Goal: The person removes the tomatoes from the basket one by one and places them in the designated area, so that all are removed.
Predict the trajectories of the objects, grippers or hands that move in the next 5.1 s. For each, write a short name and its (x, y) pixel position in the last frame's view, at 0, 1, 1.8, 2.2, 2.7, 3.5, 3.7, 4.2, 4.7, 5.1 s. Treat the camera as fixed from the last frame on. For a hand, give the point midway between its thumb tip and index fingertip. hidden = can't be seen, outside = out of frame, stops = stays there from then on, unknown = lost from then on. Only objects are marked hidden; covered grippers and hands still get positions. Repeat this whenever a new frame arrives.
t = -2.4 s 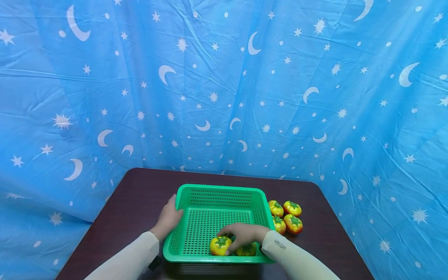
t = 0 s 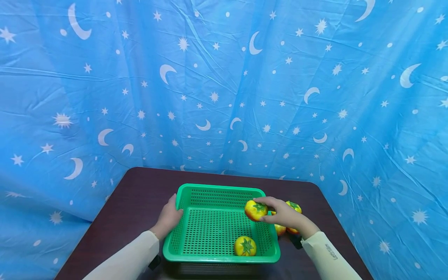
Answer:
yellow-red tomato: (256, 210) (280, 211) (285, 225) (288, 231) (288, 237) (286, 243) stops
right hand: (251, 211) (276, 211) (281, 225) (283, 231) (283, 238) (279, 245) stops

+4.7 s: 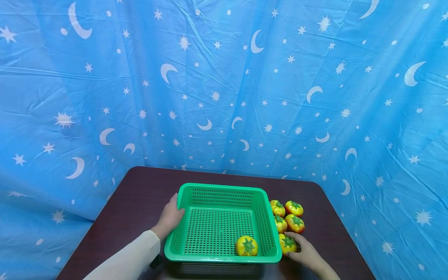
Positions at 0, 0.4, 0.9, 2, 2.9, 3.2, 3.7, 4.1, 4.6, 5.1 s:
right hand: (280, 244) (280, 245) (283, 238) (277, 216) (247, 201) (239, 204) (229, 213) (224, 226) (225, 241) (231, 246)

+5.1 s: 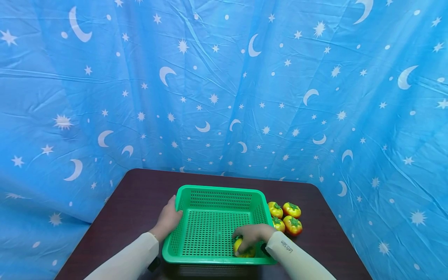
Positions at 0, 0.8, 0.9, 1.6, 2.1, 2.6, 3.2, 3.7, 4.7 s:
yellow-red tomato: (244, 248) (244, 249) (244, 249) (240, 240) (239, 233) (239, 222) (249, 208) (263, 205) (286, 212)
right hand: (229, 248) (228, 249) (229, 250) (229, 242) (230, 236) (230, 221) (239, 208) (253, 205) (277, 209)

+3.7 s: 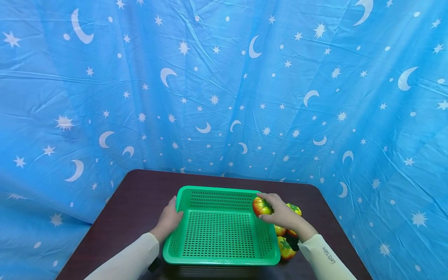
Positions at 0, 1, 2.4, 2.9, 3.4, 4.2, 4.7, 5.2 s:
yellow-red tomato: (263, 206) (287, 213) (304, 233) (303, 238) (302, 242) stops
right hand: (253, 206) (277, 210) (295, 232) (295, 237) (294, 241) stops

